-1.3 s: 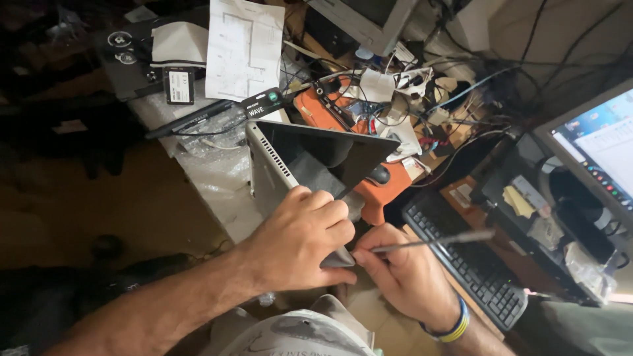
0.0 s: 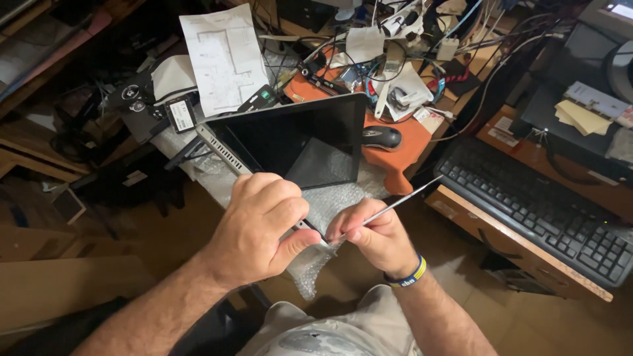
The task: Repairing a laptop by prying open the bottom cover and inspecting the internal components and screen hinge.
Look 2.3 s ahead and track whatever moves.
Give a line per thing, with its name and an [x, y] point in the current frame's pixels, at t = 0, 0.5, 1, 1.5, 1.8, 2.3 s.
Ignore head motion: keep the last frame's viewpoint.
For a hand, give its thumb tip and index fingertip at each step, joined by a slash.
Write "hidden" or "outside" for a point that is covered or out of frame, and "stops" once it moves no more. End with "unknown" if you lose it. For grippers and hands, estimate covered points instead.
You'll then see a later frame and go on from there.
thin metal pry tool: [388, 209] [399, 230] [382, 285] [368, 300] [361, 307] [405, 255]
left hand: [317, 240]/[301, 216] [318, 240]/[303, 214] [315, 235]/[301, 216] [309, 233]/[298, 217] [304, 230]/[297, 218] [307, 225]/[298, 216]
right hand: [352, 233]/[350, 231] [352, 240]/[350, 240] [343, 261]/[346, 256] [339, 268]/[340, 261] [334, 275]/[337, 264] [371, 254]/[368, 252]

